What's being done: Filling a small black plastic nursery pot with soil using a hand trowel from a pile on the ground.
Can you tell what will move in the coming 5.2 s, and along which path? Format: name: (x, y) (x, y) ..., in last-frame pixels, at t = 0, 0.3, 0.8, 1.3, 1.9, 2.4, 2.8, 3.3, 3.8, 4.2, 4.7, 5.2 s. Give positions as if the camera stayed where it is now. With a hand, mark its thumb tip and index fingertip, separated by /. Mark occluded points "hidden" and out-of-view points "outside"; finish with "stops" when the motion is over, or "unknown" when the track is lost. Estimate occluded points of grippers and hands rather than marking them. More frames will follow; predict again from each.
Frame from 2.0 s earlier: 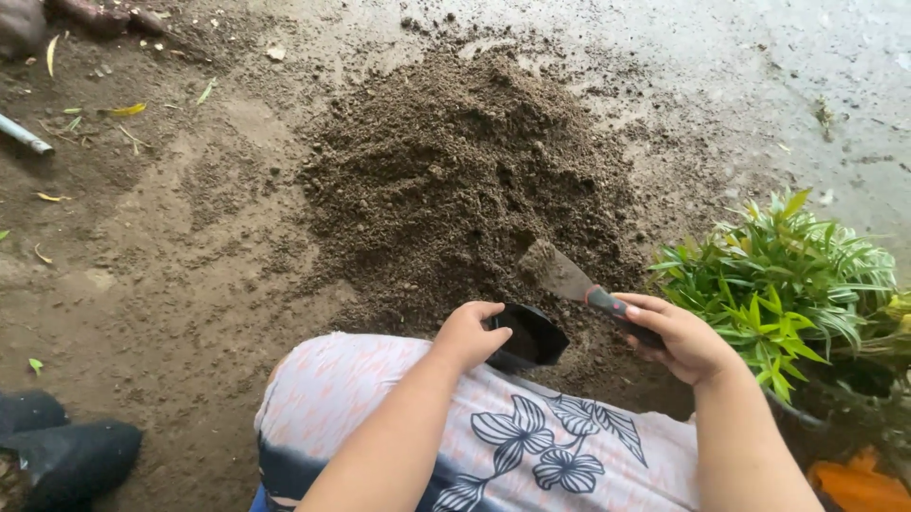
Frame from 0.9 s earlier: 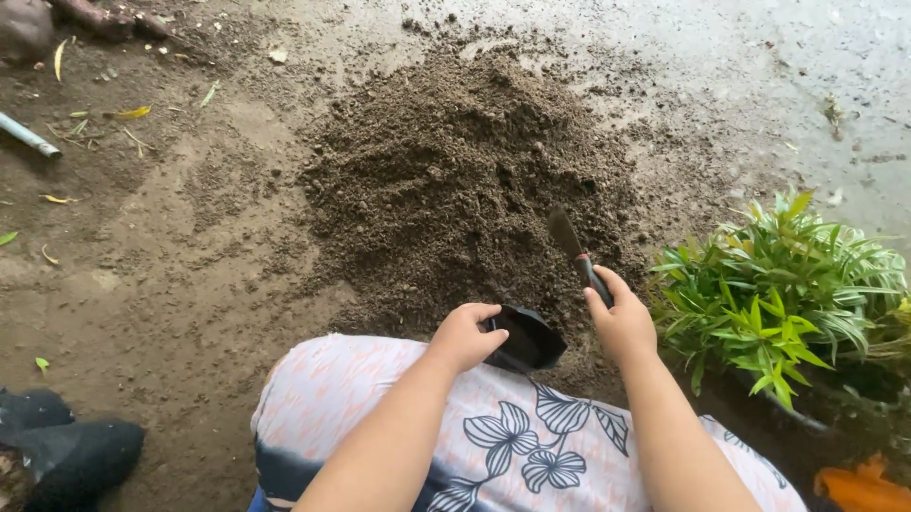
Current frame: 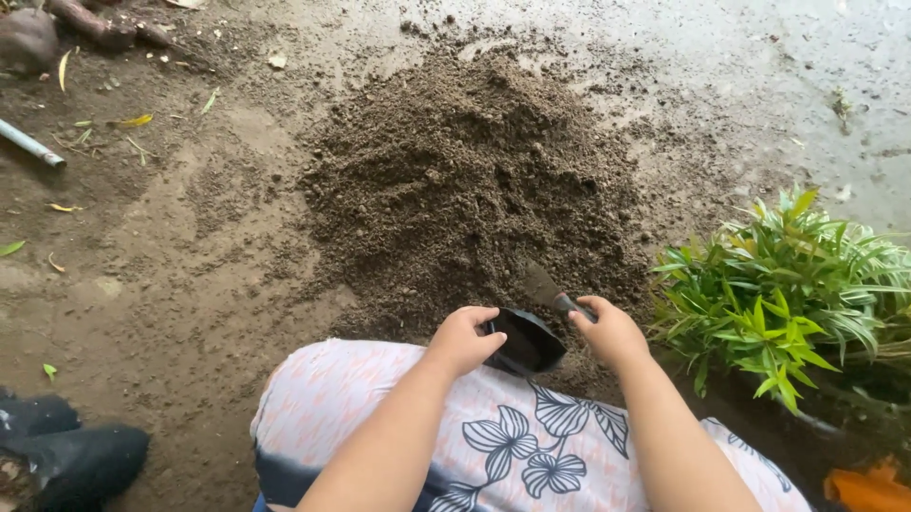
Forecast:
hand trowel with red and gray handle: (559, 299) (569, 304) (581, 294) (558, 299) (564, 285) (590, 323) (554, 243) (570, 180) (564, 257) (549, 283) (581, 276) (602, 298)
left hand: (499, 337)/(495, 311) (499, 335)/(494, 311) (498, 334)/(493, 310) (499, 336)/(493, 311) (497, 329)/(485, 319) (502, 334)/(488, 333) (501, 339)/(493, 341) (497, 341)/(493, 346) (502, 341)/(496, 345) (499, 337)/(494, 341) (498, 330)/(493, 336) (500, 325)/(494, 330)
right hand: (571, 319)/(575, 305) (589, 329)/(588, 312) (596, 326)/(601, 302) (561, 325)/(571, 307) (575, 316)/(576, 293) (626, 363)/(614, 325) (566, 283)/(570, 250) (575, 212)/(583, 191) (570, 287)/(574, 262) (553, 306)/(557, 290) (602, 304)/(597, 280) (629, 344)/(630, 304)

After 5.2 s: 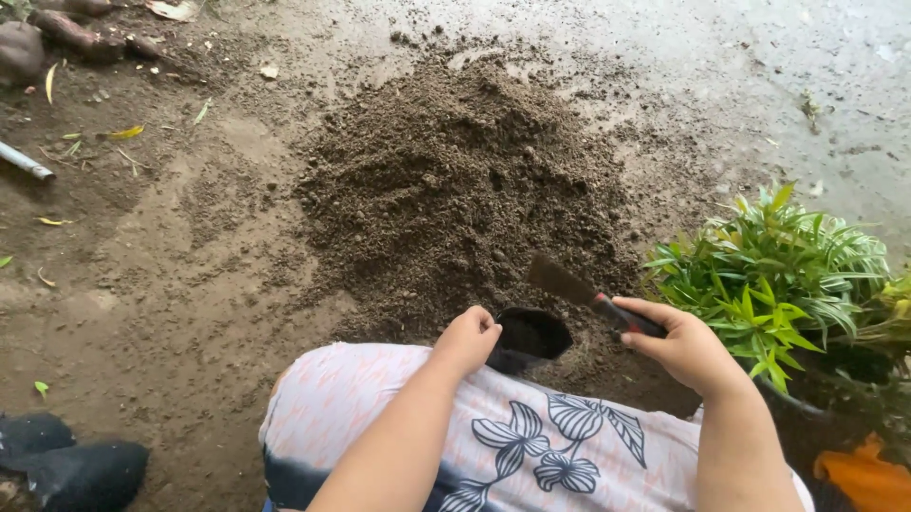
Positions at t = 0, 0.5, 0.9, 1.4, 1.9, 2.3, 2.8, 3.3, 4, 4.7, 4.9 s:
hand trowel with red and gray handle: (595, 300) (552, 298) (543, 296) (559, 287) (594, 313) (530, 288) (550, 300) (540, 294) (580, 304) (501, 287) (510, 292)
right hand: (623, 344)/(621, 305) (553, 319)/(560, 301) (540, 317)/(548, 302) (579, 309)/(574, 292) (618, 350)/(614, 312) (542, 315)/(543, 291) (558, 319)/(563, 305) (546, 311)/(552, 296) (611, 330)/(606, 302) (519, 309)/(519, 286) (526, 313)/(525, 294)

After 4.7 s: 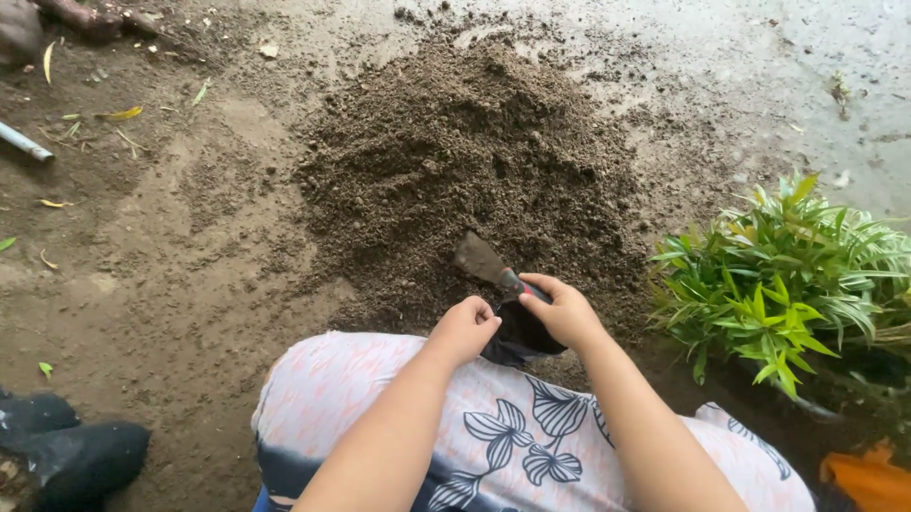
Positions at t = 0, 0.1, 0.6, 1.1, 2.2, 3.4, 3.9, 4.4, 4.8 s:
hand trowel with red and gray handle: (507, 277) (516, 282) (583, 285) (552, 286) (554, 294) (549, 296) (563, 263) (575, 279) (547, 290)
right hand: (525, 300)/(526, 277) (532, 304)/(532, 285) (603, 302)/(603, 286) (569, 300)/(569, 289) (586, 315)/(581, 290) (576, 317)/(572, 292) (567, 295)/(574, 271) (581, 305)/(584, 284) (561, 305)/(564, 291)

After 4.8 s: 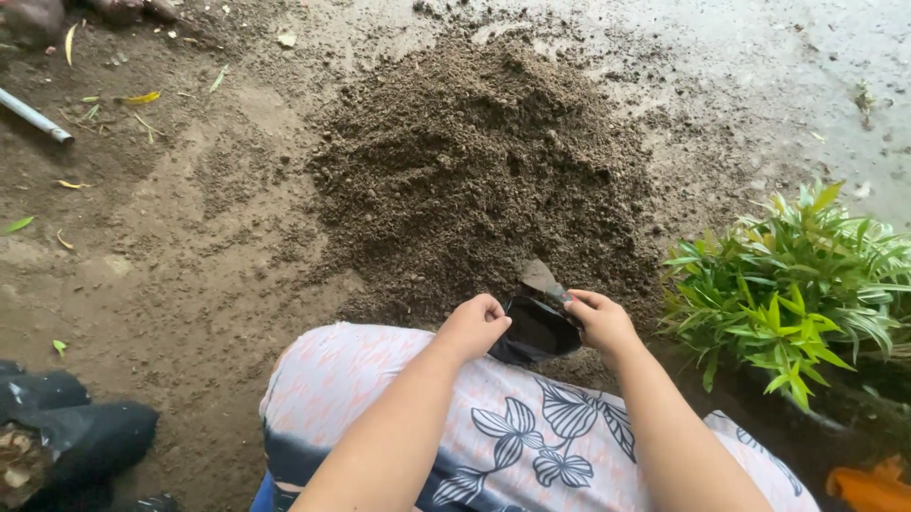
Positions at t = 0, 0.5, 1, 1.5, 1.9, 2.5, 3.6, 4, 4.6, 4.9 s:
hand trowel with red and gray handle: (555, 290) (584, 284) (595, 334) (589, 335) (629, 280) (558, 291) (607, 273) (589, 288) (567, 294) (562, 294)
left hand: (506, 324)/(501, 323) (509, 322)/(504, 320) (515, 331)/(506, 313) (516, 362)/(521, 347) (526, 362)/(526, 357) (542, 351)/(504, 368) (520, 338)/(504, 360) stops
right hand: (570, 306)/(572, 292) (610, 306)/(607, 285) (625, 377)/(623, 342) (616, 375)/(611, 341) (620, 331)/(637, 316) (569, 334)/(581, 313) (598, 303)/(611, 301) (591, 311)/(601, 306) (578, 307)/(580, 311) (570, 311)/(576, 308)

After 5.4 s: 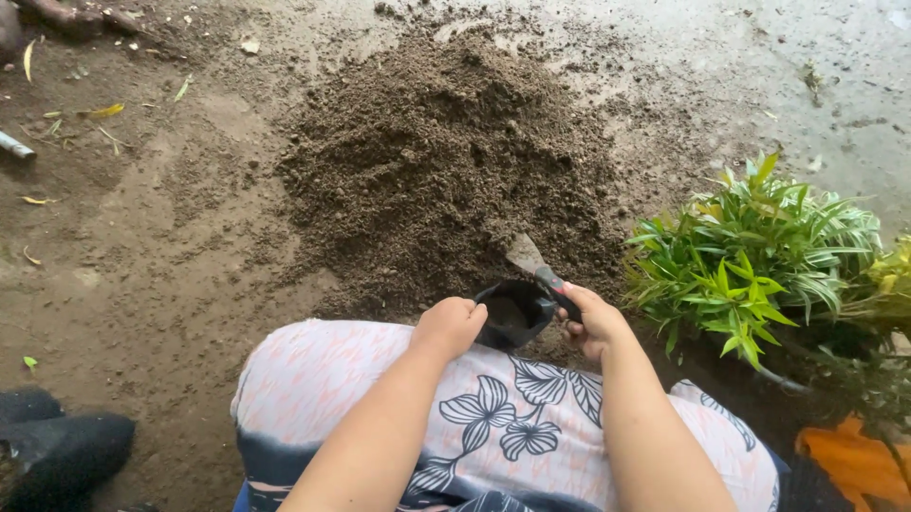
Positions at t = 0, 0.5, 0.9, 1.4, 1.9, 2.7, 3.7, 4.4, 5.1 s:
hand trowel with red and gray handle: (544, 272) (571, 307) (566, 247) (568, 261) (542, 280) (553, 267) (543, 267) (557, 264) (538, 282)
right hand: (563, 284)/(564, 287) (603, 332)/(608, 307) (569, 279)/(580, 261) (576, 282)/(582, 273) (561, 295)/(564, 288) (593, 280)/(587, 289) (561, 283)/(569, 273) (572, 288)/(574, 276) (560, 294)/(557, 289)

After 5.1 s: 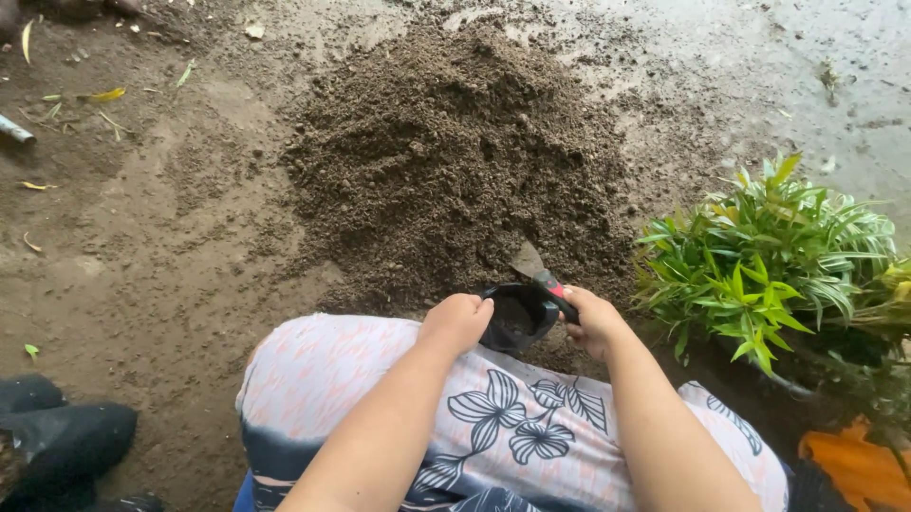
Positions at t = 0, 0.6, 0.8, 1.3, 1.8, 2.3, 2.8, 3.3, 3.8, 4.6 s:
hand trowel with red and gray handle: (544, 277) (563, 261) (571, 265) (591, 258) (547, 247) (561, 255) (547, 274) (535, 279) (538, 268) (581, 298)
right hand: (566, 290)/(562, 285) (600, 281)/(590, 276) (615, 283)/(601, 273) (629, 292)/(624, 264) (569, 270)/(571, 255) (584, 271)/(582, 263) (569, 290)/(569, 288) (547, 291)/(550, 296) (552, 284)/(553, 284) (613, 323)/(615, 295)

